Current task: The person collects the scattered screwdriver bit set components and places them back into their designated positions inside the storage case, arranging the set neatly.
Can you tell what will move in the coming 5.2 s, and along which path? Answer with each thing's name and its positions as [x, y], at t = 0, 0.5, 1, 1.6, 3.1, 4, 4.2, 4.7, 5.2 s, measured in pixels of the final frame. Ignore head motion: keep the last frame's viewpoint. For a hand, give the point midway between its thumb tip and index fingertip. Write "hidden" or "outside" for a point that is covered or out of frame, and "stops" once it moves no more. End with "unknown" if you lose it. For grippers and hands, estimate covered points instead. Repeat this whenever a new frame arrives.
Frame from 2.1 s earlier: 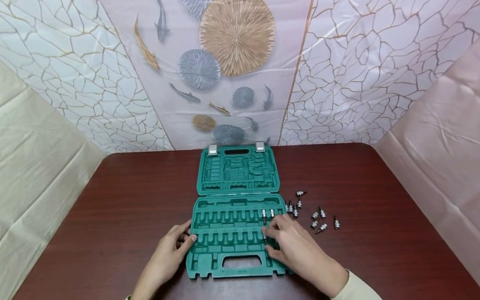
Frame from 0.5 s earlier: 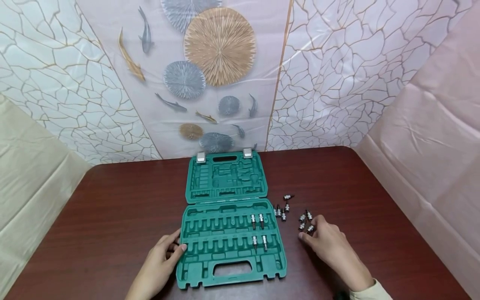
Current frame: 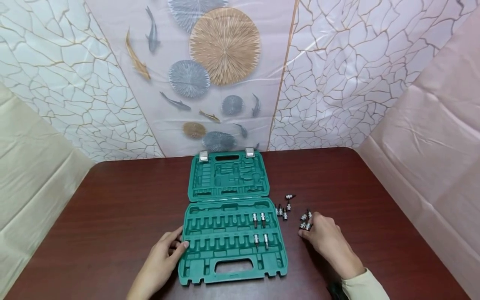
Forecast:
chrome socket bit with black tip: [309, 227] [307, 227] [303, 228] [300, 222] [247, 220] stops
right hand: [309, 229] [309, 228] [305, 223] [299, 223] [249, 221] [249, 221] [256, 218] [297, 215] [306, 226]

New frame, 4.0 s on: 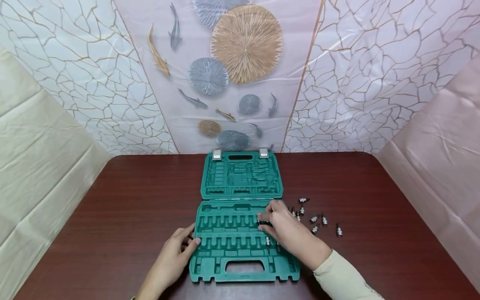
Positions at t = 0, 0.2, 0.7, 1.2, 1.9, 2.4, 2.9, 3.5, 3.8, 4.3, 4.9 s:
chrome socket bit with black tip: [315, 229] [315, 229] [315, 229] [315, 229] [318, 235] [315, 236] [317, 240] [315, 239] [308, 238] [292, 236] [266, 240]
right hand: [262, 222] [269, 220] [312, 220] [321, 232] [318, 234] [318, 237] [322, 241] [318, 242] [309, 238] [293, 236] [268, 242]

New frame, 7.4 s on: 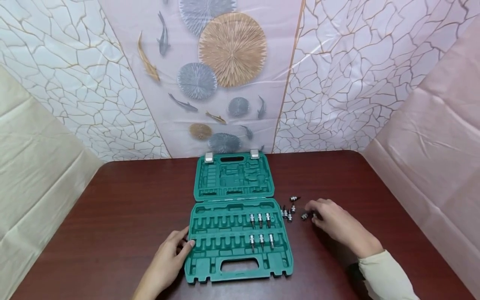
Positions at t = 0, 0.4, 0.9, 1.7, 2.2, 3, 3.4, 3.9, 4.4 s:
chrome socket bit with black tip: [305, 216] [302, 217] [294, 215] [292, 235] [293, 242] [296, 242] [296, 242] [290, 233] [273, 228]
right hand: [312, 215] [306, 217] [300, 215] [292, 236] [297, 245] [299, 246] [299, 246] [290, 234] [274, 230]

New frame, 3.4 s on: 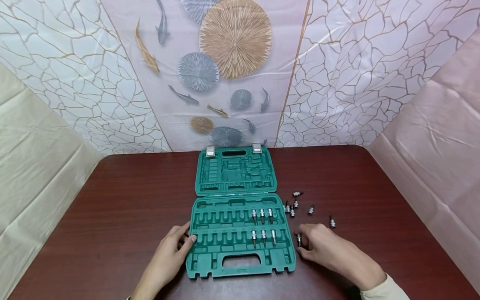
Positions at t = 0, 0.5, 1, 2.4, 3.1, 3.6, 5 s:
chrome socket bit with black tip: [299, 239] [293, 231] [276, 225] [246, 216] stops
right hand: [301, 243] [293, 232] [276, 227] [248, 217] [253, 213] [286, 206] [313, 214]

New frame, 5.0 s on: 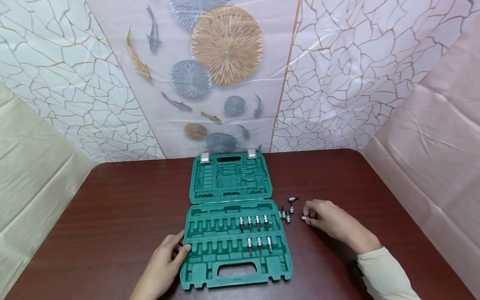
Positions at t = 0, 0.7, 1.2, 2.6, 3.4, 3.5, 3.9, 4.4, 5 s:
chrome socket bit with black tip: [305, 218] [303, 222] [301, 225] [262, 232] [242, 243] stops
right hand: [308, 219] [303, 226] [302, 227] [263, 235] [243, 244] [243, 245] [242, 247] [241, 247] [254, 239]

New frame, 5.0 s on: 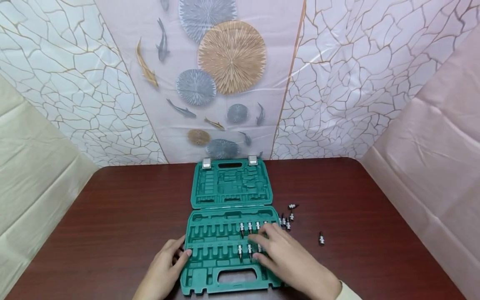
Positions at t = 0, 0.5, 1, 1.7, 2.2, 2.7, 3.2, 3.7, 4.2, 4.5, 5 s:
chrome socket bit with black tip: [321, 238] [321, 239] [322, 240] [315, 241] [302, 243] [297, 237] [295, 236] [292, 238] [288, 237] [290, 238] [292, 242]
right hand: [255, 244] [298, 226] [318, 235] [314, 240] [303, 243] [296, 238] [293, 238] [294, 241] [293, 238] [294, 236] [293, 244]

